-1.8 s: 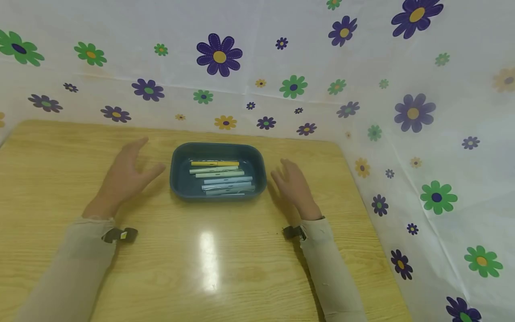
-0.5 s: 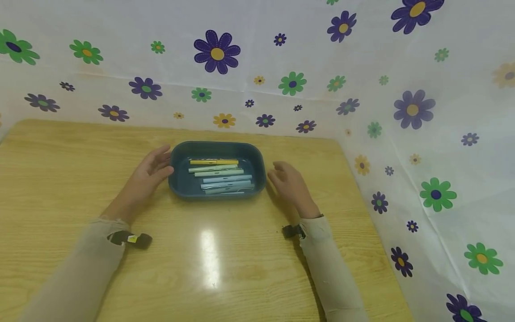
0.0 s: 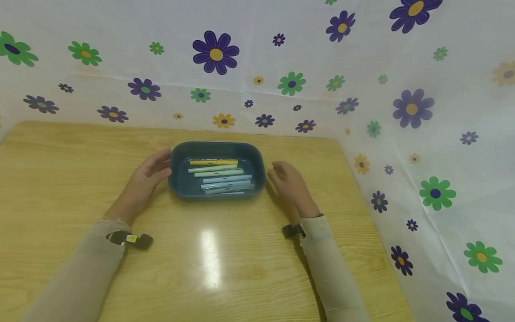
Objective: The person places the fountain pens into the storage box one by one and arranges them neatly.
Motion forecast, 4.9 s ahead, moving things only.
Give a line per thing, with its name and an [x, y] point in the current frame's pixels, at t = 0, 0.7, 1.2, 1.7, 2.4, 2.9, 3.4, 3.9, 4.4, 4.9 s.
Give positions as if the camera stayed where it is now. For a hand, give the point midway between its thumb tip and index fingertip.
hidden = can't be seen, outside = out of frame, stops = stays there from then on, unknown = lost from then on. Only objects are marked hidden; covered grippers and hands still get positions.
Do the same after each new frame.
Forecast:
right hand: [272, 167] [270, 158] [263, 161] [259, 161] [251, 163] [247, 166] [245, 165] [242, 165] [243, 170] [246, 175]

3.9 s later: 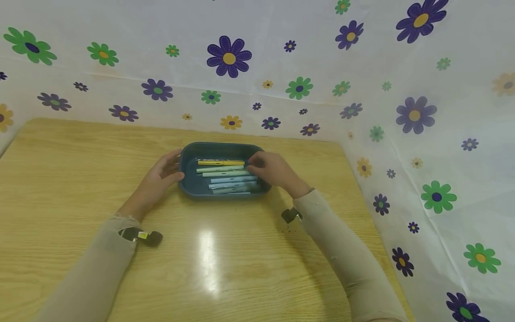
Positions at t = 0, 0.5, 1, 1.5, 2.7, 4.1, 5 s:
light blue pen: [234, 180] [234, 180] [234, 180] [235, 177] [233, 167] [247, 158] [264, 155]
right hand: [250, 166] [250, 171] [253, 176] [254, 180] [255, 166] [269, 159] [284, 157]

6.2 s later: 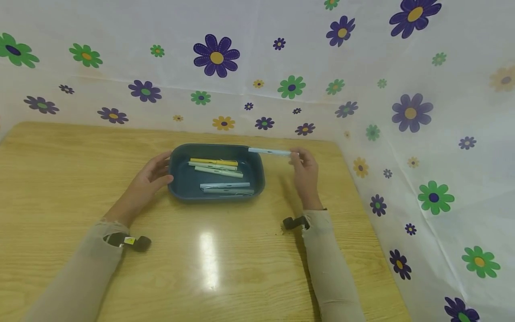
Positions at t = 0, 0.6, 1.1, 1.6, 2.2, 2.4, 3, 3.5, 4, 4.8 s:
light blue pen: [272, 152] [281, 151] [286, 154] [284, 163] [284, 168] [284, 168] [285, 168] [285, 167] [275, 177] [275, 177]
right hand: [292, 153] [301, 153] [304, 154] [298, 160] [296, 167] [296, 167] [295, 168] [297, 166] [297, 159] [287, 161]

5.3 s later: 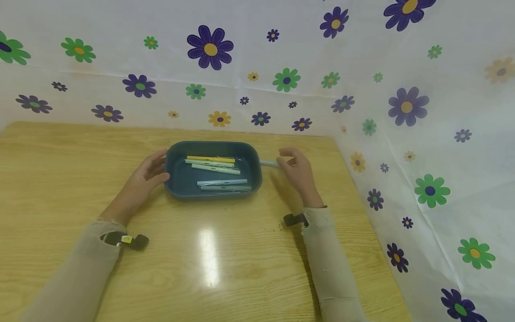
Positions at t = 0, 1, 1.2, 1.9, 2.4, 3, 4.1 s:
right hand: [279, 155] [269, 156] [267, 157] [261, 159] [253, 160] [245, 159] [239, 163]

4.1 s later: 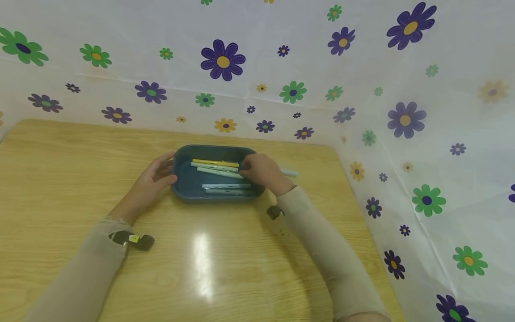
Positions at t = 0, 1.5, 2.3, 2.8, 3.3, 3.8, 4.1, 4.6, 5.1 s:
light green pen: [220, 173] [220, 171] [227, 163] [240, 157] [258, 151] [269, 153] [274, 152] [278, 152] [281, 161]
right hand: [244, 169] [240, 171] [251, 164] [264, 159] [279, 154] [288, 156] [292, 156] [295, 157] [294, 162]

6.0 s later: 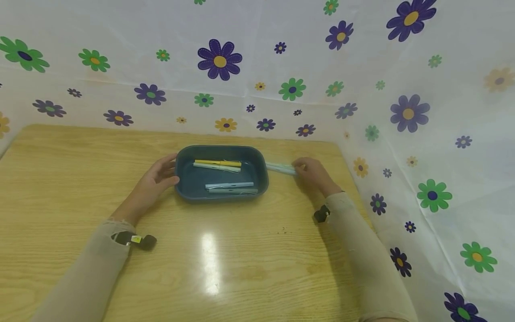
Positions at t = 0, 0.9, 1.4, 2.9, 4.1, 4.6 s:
right hand: [295, 166] [298, 158] [288, 158] [256, 167] [249, 169] [247, 176]

